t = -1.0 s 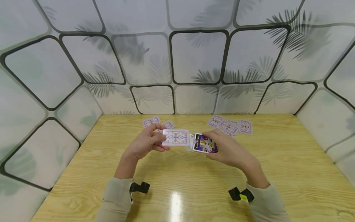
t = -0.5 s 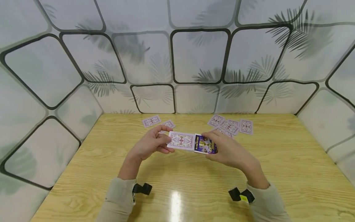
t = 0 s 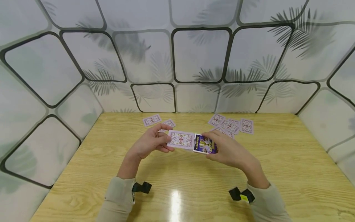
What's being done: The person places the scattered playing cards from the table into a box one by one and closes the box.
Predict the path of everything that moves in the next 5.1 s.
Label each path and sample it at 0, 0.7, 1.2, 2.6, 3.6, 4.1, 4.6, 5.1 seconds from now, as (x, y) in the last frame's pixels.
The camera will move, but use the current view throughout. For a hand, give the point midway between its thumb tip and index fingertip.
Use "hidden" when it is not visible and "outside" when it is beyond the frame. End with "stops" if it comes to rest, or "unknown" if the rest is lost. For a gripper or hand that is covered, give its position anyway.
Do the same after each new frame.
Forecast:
purple-backed playing card: (181, 140) (180, 141) (180, 141) (183, 141) (189, 143) (189, 144) (189, 145) hidden
left hand: (171, 133) (173, 135) (173, 134) (173, 135) (180, 137) (184, 136) (187, 138) (188, 139)

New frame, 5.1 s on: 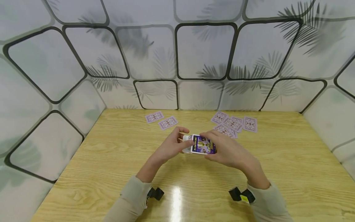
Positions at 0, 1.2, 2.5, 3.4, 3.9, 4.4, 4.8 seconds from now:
purple playing card box: (204, 145) (215, 139) (211, 141) stops
purple-backed playing card: (168, 123) (168, 123) (169, 136) (169, 141) (172, 140) (178, 129) (185, 136)
left hand: (191, 137) (170, 123) (164, 140) (164, 144) (168, 140) (172, 131) (176, 134)
right hand: (202, 146) (212, 140) (209, 143) stops

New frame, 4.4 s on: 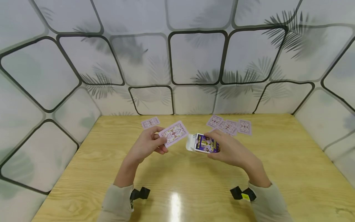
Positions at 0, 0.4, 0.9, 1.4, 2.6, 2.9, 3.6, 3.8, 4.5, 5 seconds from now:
purple-backed playing card: (173, 134) (180, 140) (180, 139) (179, 141) (180, 141) (181, 141) (185, 140) (185, 141) (187, 142) (187, 143)
left hand: (168, 136) (171, 138) (170, 136) (169, 137) (171, 134) (171, 134) (173, 138) (173, 138) (177, 141) (179, 142)

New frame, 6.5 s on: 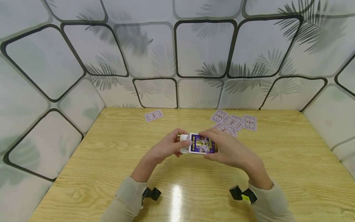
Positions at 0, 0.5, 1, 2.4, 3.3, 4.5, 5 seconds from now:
purple playing card box: (203, 144) (203, 144) (205, 144) (206, 144) (210, 141) (209, 141) (206, 142)
purple-backed playing card: (154, 115) (154, 115) (154, 115) (157, 124) (164, 147) (167, 138) (172, 134)
left hand: (190, 139) (191, 140) (181, 130) (157, 133) (161, 149) (158, 140) (161, 138)
right hand: (201, 145) (201, 146) (202, 145) (204, 145) (208, 143) (207, 142) (204, 144)

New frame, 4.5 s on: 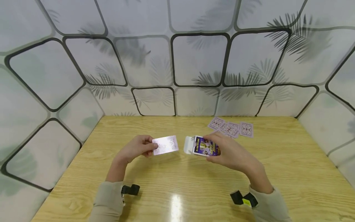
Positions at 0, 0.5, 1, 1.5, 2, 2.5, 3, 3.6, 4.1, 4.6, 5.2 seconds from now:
purple-backed playing card: (165, 145) (170, 141) (175, 147) (176, 148) (177, 149) (176, 149) (177, 149) (177, 148) (179, 149) (179, 147) (184, 147)
left hand: (156, 147) (159, 145) (163, 150) (164, 149) (164, 150) (164, 150) (165, 149) (165, 149) (166, 150) (168, 148) (173, 146)

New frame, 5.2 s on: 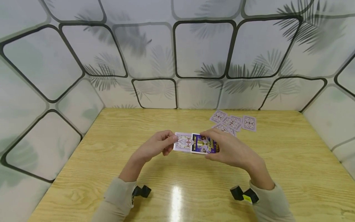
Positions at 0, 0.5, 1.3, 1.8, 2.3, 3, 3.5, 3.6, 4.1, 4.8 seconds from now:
purple playing card box: (205, 144) (205, 144) (202, 146) (200, 148) (200, 149) (199, 149) (202, 143) (202, 140) (203, 129) (187, 130)
left hand: (175, 141) (177, 140) (183, 139) (185, 140) (186, 141) (186, 142) (179, 135) (178, 134) (194, 143) (188, 131)
right hand: (202, 146) (202, 146) (200, 148) (199, 150) (197, 150) (197, 151) (200, 145) (201, 142) (202, 130) (191, 131)

